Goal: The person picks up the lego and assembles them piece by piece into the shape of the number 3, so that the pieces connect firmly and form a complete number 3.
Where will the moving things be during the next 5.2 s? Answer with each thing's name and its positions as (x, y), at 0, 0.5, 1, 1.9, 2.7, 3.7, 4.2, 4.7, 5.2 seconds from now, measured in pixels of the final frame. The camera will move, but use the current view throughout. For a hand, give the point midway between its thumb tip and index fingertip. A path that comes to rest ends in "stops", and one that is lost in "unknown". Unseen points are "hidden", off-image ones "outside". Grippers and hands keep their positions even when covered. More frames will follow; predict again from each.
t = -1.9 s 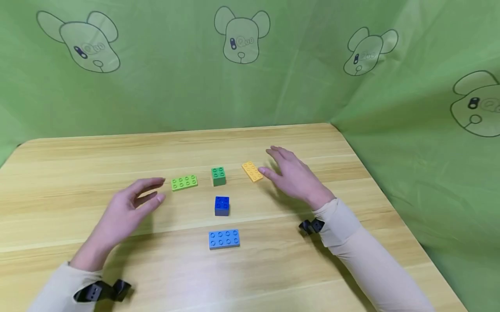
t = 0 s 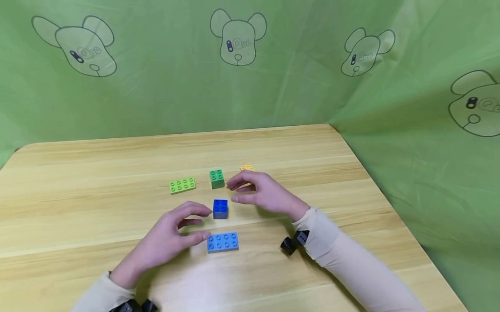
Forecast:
dark blue square brick: (220, 208) (220, 208) (220, 208) (221, 207) (227, 207) (230, 215) (232, 220) (231, 225) (231, 234)
left hand: (224, 223) (227, 228) (227, 234) (231, 241) stops
right hand: (242, 191) (235, 199) (232, 201) (232, 205) (238, 204) (241, 212) (242, 218) (241, 223) (241, 233)

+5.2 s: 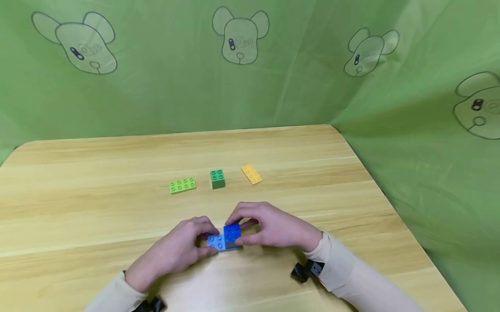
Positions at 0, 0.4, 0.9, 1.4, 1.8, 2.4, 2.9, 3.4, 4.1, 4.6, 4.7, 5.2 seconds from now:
left hand: (232, 242) (232, 242) (232, 242) (232, 241) (232, 242) (228, 230) (221, 211) (213, 195) (205, 186) (200, 181) (199, 180) (195, 183)

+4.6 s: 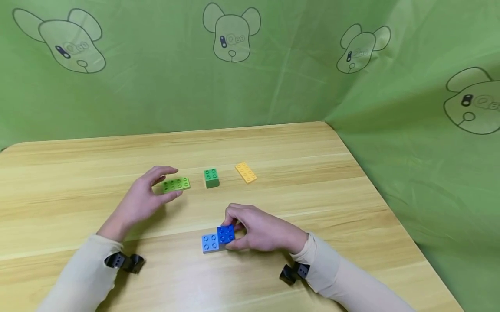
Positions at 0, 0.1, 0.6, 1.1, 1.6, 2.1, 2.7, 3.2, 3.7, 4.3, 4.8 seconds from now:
lime green flat brick: (177, 185) (177, 185) (177, 185) (176, 185) (175, 186) (176, 188) (180, 192) (181, 196) (183, 201) (187, 204) (189, 206)
left hand: (193, 180) (192, 180) (188, 182) (188, 187) (186, 188) (187, 190) (191, 193) (193, 198) (193, 203) (197, 207) (199, 210)

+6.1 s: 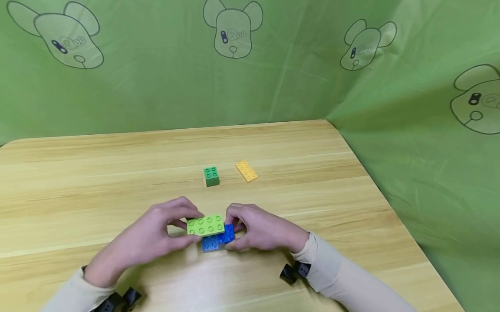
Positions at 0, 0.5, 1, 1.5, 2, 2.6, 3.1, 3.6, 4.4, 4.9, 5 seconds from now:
lime green flat brick: (205, 226) (214, 232) stops
left hand: (216, 228) (224, 234) (226, 236) (229, 236) (227, 236) (227, 236) (228, 237) (228, 228) (214, 182) (214, 169) (215, 168)
right hand: (240, 238) (240, 238) (240, 238) (240, 238) (240, 239) (232, 236) stops

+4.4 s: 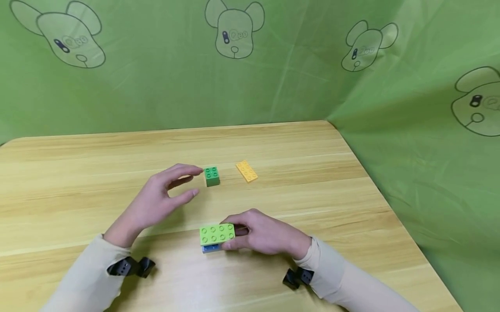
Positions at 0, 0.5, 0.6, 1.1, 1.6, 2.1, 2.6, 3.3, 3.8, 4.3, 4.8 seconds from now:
green square brick: (212, 176) (212, 176) (212, 176) (212, 176) (212, 176) (212, 176) (212, 176) (210, 178) (213, 181) (213, 185) (215, 187)
left hand: (214, 182) (215, 169) (216, 168) (223, 167) (226, 168) (227, 174) (225, 174) (225, 176) (227, 179) (228, 184) (229, 185)

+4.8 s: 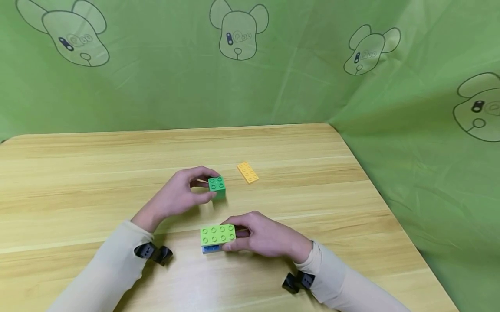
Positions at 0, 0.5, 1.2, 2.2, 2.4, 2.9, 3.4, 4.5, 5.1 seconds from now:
green square brick: (217, 187) (217, 189) (216, 192) (217, 198) (216, 200) (217, 203) (221, 214) (227, 228) (228, 228)
left hand: (231, 186) (232, 188) (231, 192) (231, 198) (231, 199) (233, 203) (237, 213) (243, 228) (244, 229)

